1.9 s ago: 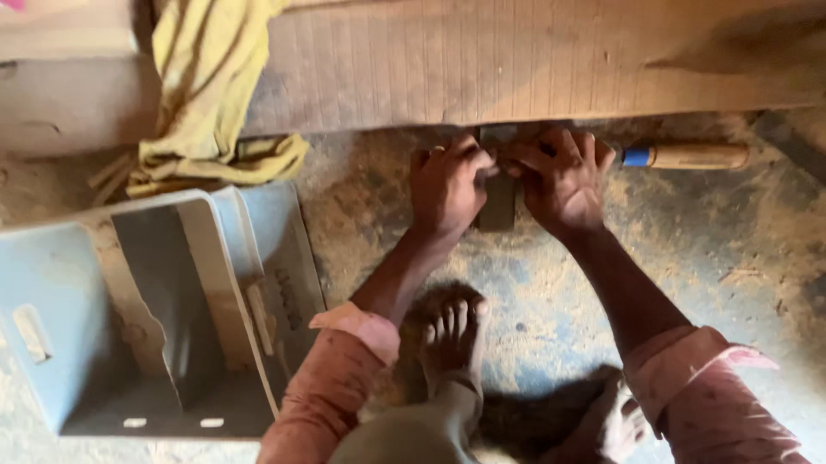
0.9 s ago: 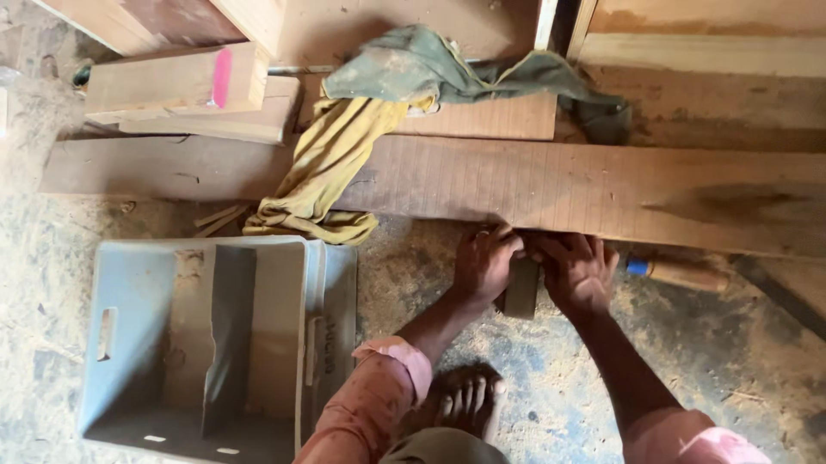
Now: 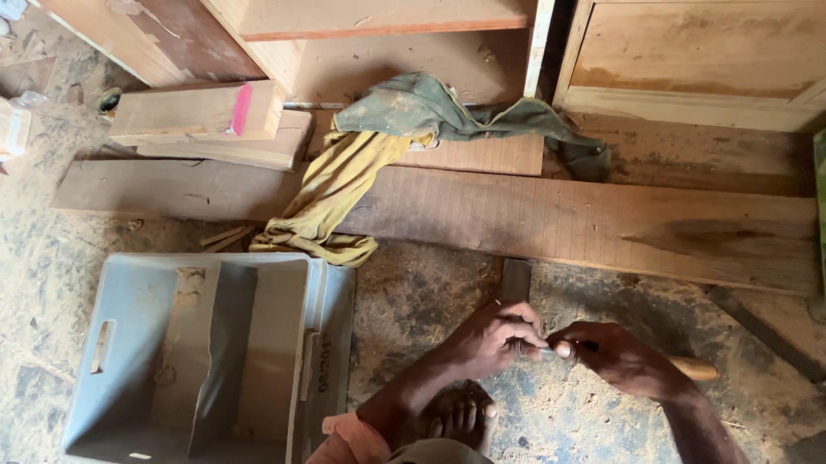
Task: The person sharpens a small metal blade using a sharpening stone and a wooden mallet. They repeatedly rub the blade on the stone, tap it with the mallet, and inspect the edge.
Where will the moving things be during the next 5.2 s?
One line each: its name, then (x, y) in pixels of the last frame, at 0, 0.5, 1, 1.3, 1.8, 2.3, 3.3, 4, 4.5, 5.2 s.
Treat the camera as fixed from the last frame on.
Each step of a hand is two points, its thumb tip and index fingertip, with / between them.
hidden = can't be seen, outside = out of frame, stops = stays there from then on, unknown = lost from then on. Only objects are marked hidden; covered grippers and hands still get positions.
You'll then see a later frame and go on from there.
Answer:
chisel with wooden handle and blue collar: (622, 357) (609, 368) (608, 369) (614, 373) (653, 366) (643, 351) (645, 363) (647, 368) (656, 343) (648, 358)
left hand: (541, 355)/(538, 348) (539, 315)/(534, 312) (545, 317)/(527, 317) (536, 311)/(524, 310) (607, 381)/(599, 333) (640, 372)/(626, 317) (657, 337)/(618, 358) (658, 352)/(615, 359) (659, 360)/(617, 368) (663, 354)/(615, 364)
right hand: (564, 347)/(550, 347) (565, 323)/(555, 319) (556, 330)/(555, 320) (610, 410)/(619, 366) (676, 398)/(661, 365) (725, 395)/(667, 348) (699, 369)/(661, 334) (692, 384)/(655, 341) (722, 388)/(682, 344) (695, 369)/(644, 318)

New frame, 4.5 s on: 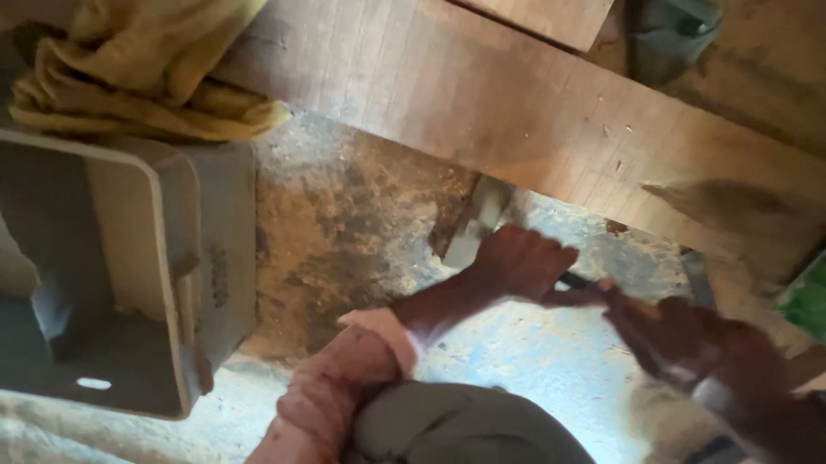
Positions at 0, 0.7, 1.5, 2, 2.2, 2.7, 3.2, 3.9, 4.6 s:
chisel with wooden handle and blue collar: (591, 289) (580, 319) (579, 293) (606, 260) (575, 316) (602, 266) (592, 277) (597, 362) (567, 302)
left hand: (587, 319)/(536, 288) (598, 327)/(539, 293) (589, 318)/(532, 284) (599, 312)/(545, 269) (593, 333)/(531, 294) (594, 314)/(539, 272) (593, 292)/(557, 250) (506, 292)/(511, 291) (445, 232)/(455, 239)
right hand: (623, 347)/(619, 311) (619, 347)/(606, 291) (606, 340)/(596, 291) (627, 335)/(628, 291) (618, 345)/(601, 306) (622, 344)/(611, 299) (615, 321)/(618, 277) (600, 382)/(624, 355) (548, 305)/(545, 286)

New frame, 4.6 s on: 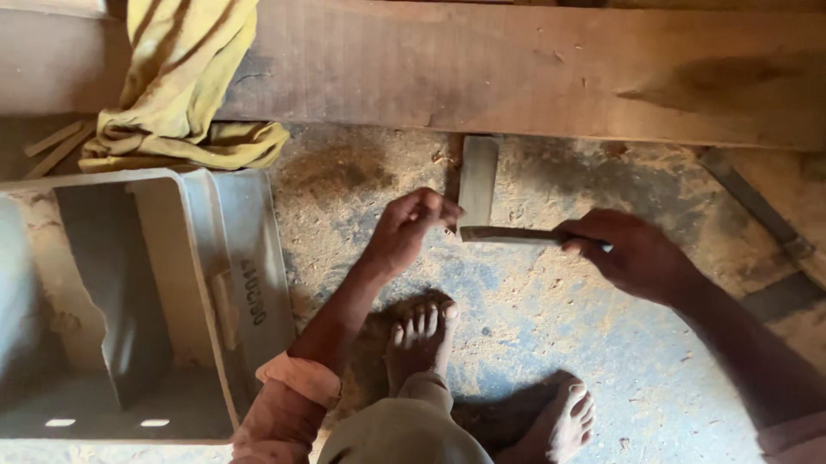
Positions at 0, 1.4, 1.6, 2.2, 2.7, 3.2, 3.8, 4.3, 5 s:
chisel with wooden handle and blue collar: (589, 241) (565, 219) (568, 165) (562, 205) (560, 216) (571, 224) (567, 195) (572, 175) (595, 199)
left hand: (440, 205)/(454, 213) (458, 221)/(460, 213) (449, 174)/(457, 169) (446, 205)/(456, 200) (446, 205)/(457, 208) (454, 203)/(463, 197) (439, 182)/(459, 173) (451, 175)/(462, 168) (482, 178)/(480, 152)
right hand: (570, 250)/(562, 235) (486, 213)/(481, 198) (486, 172)/(479, 154) (481, 199)/(477, 187) (482, 207)/(478, 193) (488, 211)/(484, 196) (476, 192)/(480, 172) (490, 182)/(492, 162) (520, 173)/(513, 166)

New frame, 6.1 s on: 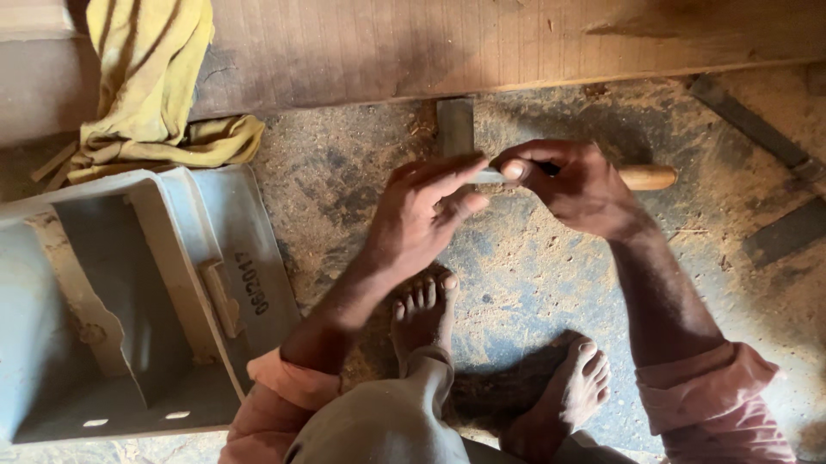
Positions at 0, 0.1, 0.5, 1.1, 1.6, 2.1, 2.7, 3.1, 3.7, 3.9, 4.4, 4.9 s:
chisel with wooden handle and blue collar: (577, 177) (576, 174) (577, 168) (577, 179) (587, 174) (584, 181) (569, 175) (572, 177) (572, 156) (570, 139) (572, 156) (569, 175)
left hand: (482, 197)/(484, 164) (486, 183)/(477, 153) (479, 163)/(469, 152) (469, 172)/(464, 168) (441, 170)/(442, 164) (531, 237)/(517, 181) (465, 208)/(456, 185) (462, 187)/(462, 184) (452, 156)/(451, 173) (433, 148)/(452, 147) (438, 159)/(453, 166) (441, 173)/(450, 180)
right hand: (515, 168)/(501, 168) (507, 162)/(496, 161) (502, 155)/(498, 143) (506, 199)/(500, 160) (604, 190)/(610, 170) (630, 209)/(619, 174) (588, 177)/(589, 160) (491, 195)/(485, 182) (470, 162)/(472, 148) (476, 145)/(475, 136) (476, 160)/(479, 150) (471, 167)/(472, 159)

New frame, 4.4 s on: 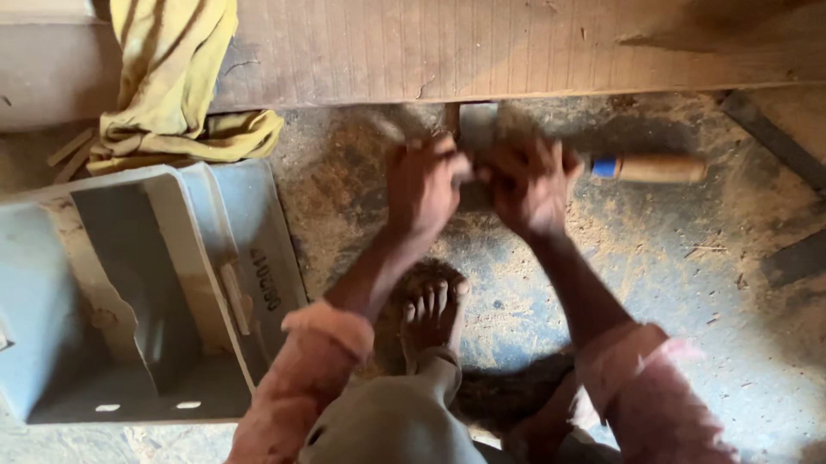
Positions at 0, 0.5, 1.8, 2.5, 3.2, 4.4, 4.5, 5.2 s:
chisel with wooden handle and blue collar: (583, 166) (579, 186) (585, 148) (594, 198) (591, 192) (583, 184) (580, 178) (575, 157)
left hand: (445, 162)/(461, 169) (448, 176)/(457, 184) (461, 131)/(464, 130) (493, 200)/(494, 193) (479, 184)/(486, 178) (474, 176)/(458, 178) (455, 172)/(453, 172) (460, 167)/(453, 160)
right hand: (485, 164)/(488, 155) (479, 172)/(480, 164) (492, 138)/(492, 124) (528, 187)/(516, 188) (509, 181)/(505, 177) (501, 171)/(494, 169) (490, 177)/(489, 175) (481, 171)/(480, 157)

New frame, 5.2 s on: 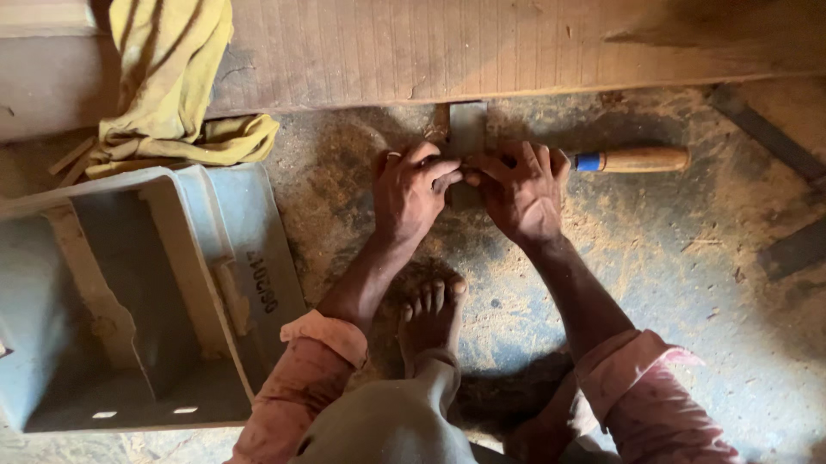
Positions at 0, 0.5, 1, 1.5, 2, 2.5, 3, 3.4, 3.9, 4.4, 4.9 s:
chisel with wooden handle and blue collar: (569, 162) (570, 130) (570, 131) (588, 139) (641, 166) (598, 183) (575, 172) (580, 143) (580, 116) (580, 113) (589, 123)
grey rectangular sharpening stone: (467, 155) (467, 155) (467, 155) (467, 155) (445, 172) (469, 155) (478, 149) stops
left hand: (457, 176)/(450, 169) (453, 130)/(450, 138) (447, 135)/(450, 139) (461, 145)/(456, 116) (448, 183)/(464, 145) (471, 181)/(441, 133) (457, 181)/(452, 154) (467, 150)/(464, 140) (459, 124)/(456, 126) (459, 118)/(459, 121) (462, 119)/(464, 123)
right hand: (477, 178)/(477, 165) (484, 143)/(477, 134) (478, 135)/(474, 126) (491, 141)/(487, 135) (551, 142)/(557, 137) (509, 172)/(515, 162) (487, 173)/(484, 161) (488, 152)/(485, 136) (484, 136)/(488, 110) (488, 136)/(490, 123) (493, 147)/(500, 121)

